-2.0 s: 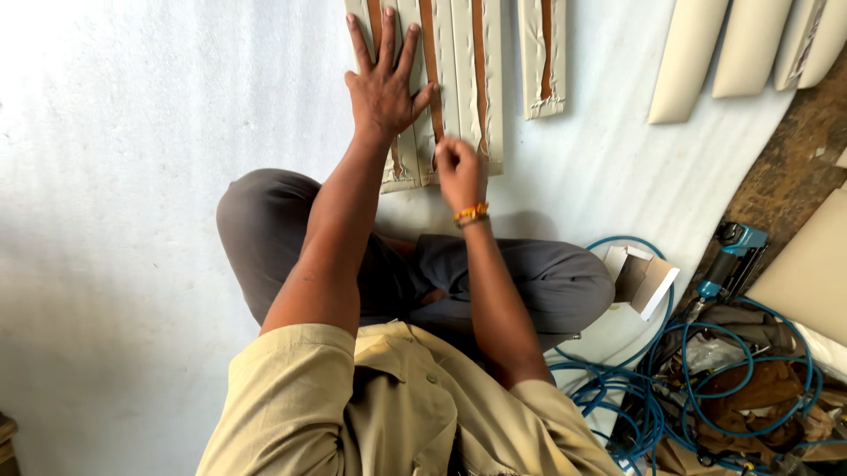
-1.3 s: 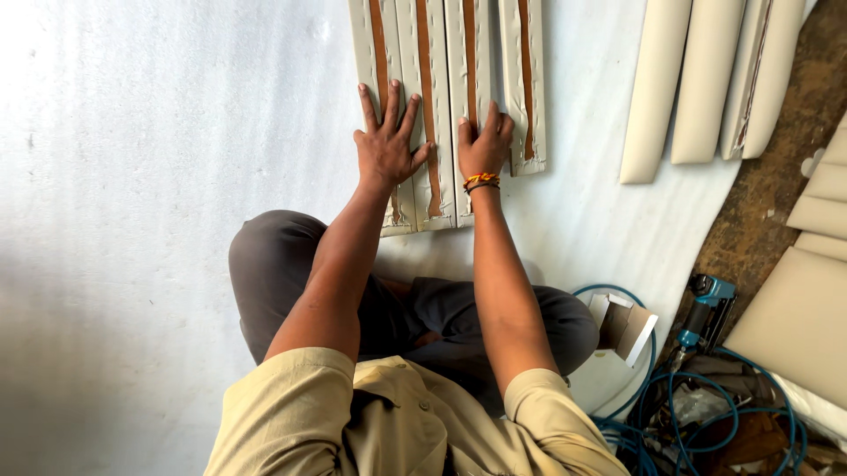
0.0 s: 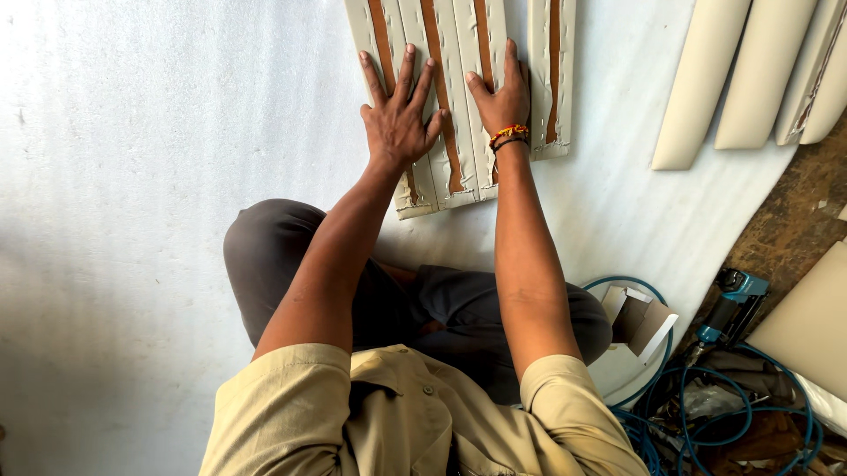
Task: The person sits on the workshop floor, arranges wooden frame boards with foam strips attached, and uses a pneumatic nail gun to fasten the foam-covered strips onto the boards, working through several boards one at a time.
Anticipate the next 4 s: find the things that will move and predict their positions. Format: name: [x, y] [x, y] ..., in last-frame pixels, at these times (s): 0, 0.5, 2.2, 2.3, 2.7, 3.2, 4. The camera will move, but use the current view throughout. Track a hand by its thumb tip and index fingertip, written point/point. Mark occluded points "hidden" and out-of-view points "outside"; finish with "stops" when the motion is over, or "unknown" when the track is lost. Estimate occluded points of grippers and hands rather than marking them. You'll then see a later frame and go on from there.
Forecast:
cream upholstered wooden strip: [385, 56] [382, 50] [385, 31] [386, 30] [375, 24] [367, 27] [374, 32]
cream upholstered wooden strip: [435, 53] [432, 41] [439, 19] [437, 21] [434, 18] [426, 21] [423, 17]
cream upholstered wooden strip: [484, 46] [481, 33] [484, 20] stops
left hand: [450, 102]/[431, 43] [446, 104]/[436, 51] [465, 110]/[452, 43] [464, 109]/[452, 41] [462, 106]/[446, 41] [452, 96]/[439, 36] [441, 93]/[429, 36]

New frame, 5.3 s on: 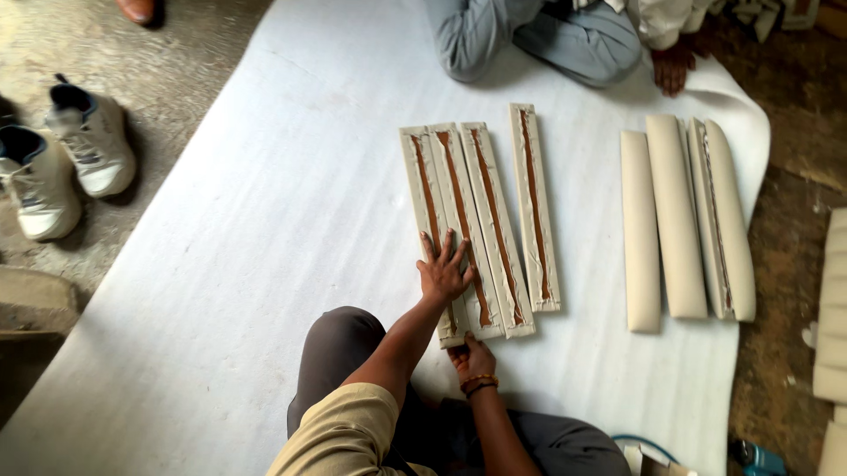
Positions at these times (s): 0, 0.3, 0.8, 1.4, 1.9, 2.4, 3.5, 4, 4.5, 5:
cream upholstered wooden strip: [430, 227] [430, 226] [428, 224] [430, 242] [431, 260] [432, 253] [435, 267] [435, 266] [441, 253] [438, 225]
cream upholstered wooden strip: [461, 222] [462, 221] [461, 221] [464, 243] [466, 268] [469, 261] [471, 282] [465, 266] [468, 251] [461, 221]
blue pneumatic nail gun: [754, 460] [754, 460] [754, 460] [754, 460] [754, 460] [754, 460] [754, 460] [760, 471] outside outside
left hand: [473, 266]/[465, 234] [477, 268]/[468, 234] [424, 296]/[474, 257] [424, 324]/[480, 287] [430, 318]/[478, 289] [444, 308]/[482, 285] [441, 311]/[482, 286] [441, 325]/[467, 283] [442, 325]/[471, 281] [439, 324]/[476, 283]
right hand: [467, 323]/[462, 323] [477, 323]/[466, 326] [479, 321]/[475, 325] [477, 330]/[474, 331] [476, 337]/[473, 338] [479, 334]/[475, 333] [476, 338]/[470, 339] [498, 415]/[504, 396] outside outside

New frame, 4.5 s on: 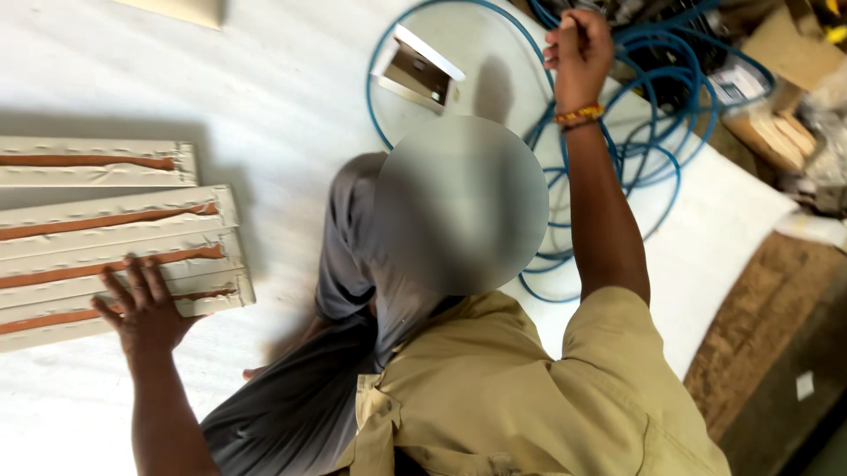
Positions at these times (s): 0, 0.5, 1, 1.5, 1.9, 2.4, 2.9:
cream upholstered wooden strip: [86, 317] [39, 317] [126, 320] [117, 312] [108, 307] [80, 319] [83, 315]
cream upholstered wooden strip: [79, 272] [27, 277] [125, 281] [110, 272] [80, 268] [51, 282] [57, 272]
blue pneumatic nail gun: outside outside outside outside [296, 192] [180, 258] [205, 265]
blue air hose: [635, 139] [635, 139] [635, 139] [608, 129] [617, 136] [618, 148] [590, 124]
left hand: [215, 294]/[149, 248] [219, 288]/[154, 239] [211, 309]/[166, 275] [211, 299]/[146, 260] [221, 300]/[144, 242] [228, 294]/[148, 232] [205, 272]/[151, 241]
right hand: [567, 12]/[564, 9] outside unknown

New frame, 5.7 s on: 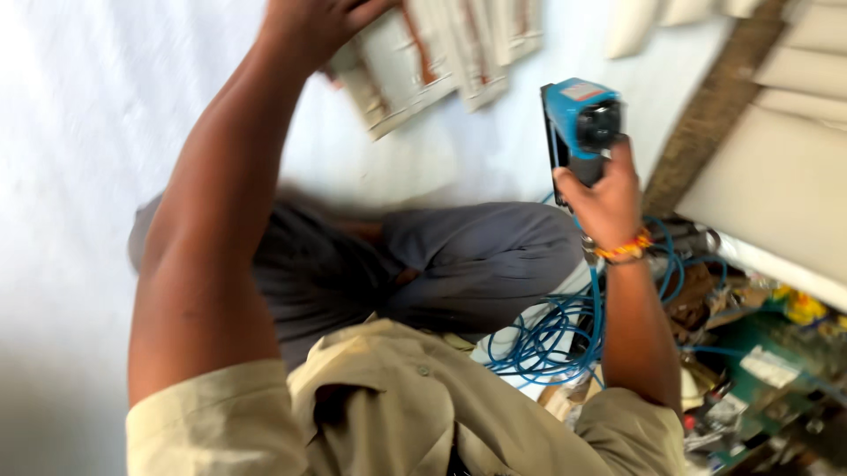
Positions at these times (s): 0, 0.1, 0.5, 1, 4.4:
cream upholstered wooden strip: hidden [339, 47] outside outside [502, 161]
cream upholstered wooden strip: hidden [408, 22] outside outside [612, 165]
blue pneumatic nail gun: [582, 130] [592, 123] [553, 116] [574, 106] [624, 236]
blue air hose: [556, 337] [567, 340] [633, 358] [623, 328] outside
right hand: [557, 167]/[583, 140] [571, 157]/[607, 136] [557, 135]/[587, 118] [560, 133]/[592, 123] [757, 104]/[821, 43]

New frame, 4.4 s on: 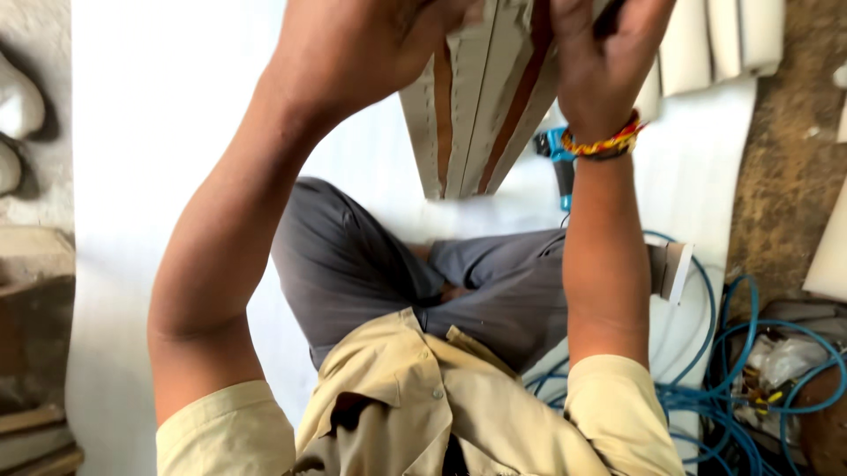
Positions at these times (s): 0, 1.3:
cream upholstered wooden strip: [437, 93] [417, 85]
cream upholstered wooden strip: [516, 93] [489, 81]
right hand: [567, 17]/outside outside

